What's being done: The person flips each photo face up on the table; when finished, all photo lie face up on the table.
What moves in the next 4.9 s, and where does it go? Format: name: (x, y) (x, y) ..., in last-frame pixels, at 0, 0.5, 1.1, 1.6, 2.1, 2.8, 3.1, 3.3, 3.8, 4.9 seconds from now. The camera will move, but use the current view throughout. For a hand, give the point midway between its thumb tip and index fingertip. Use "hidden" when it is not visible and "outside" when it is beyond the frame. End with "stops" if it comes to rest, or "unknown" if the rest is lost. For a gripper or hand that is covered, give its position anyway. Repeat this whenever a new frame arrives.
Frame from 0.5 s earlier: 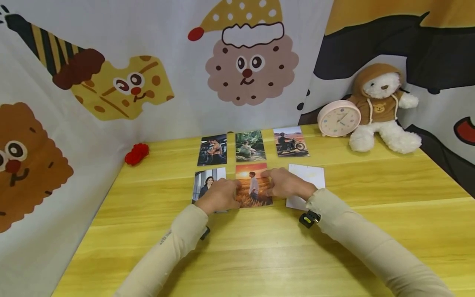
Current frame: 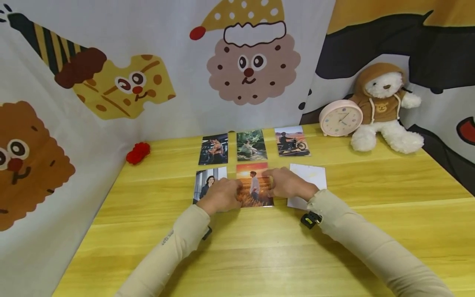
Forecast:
photo of person in blue kimono: (307, 186) (307, 186) (309, 190) (307, 190) (307, 183) (303, 183) (299, 181) (300, 181) (303, 184) (306, 186)
left hand: (242, 199) (247, 188) (292, 196) (297, 195) (292, 180) (308, 179) (306, 183) (300, 183) (288, 182) (288, 194)
right hand: (264, 185) (271, 169) (318, 185) (311, 191) (303, 177) (308, 170) (312, 171) (316, 167) (314, 175) (318, 184)

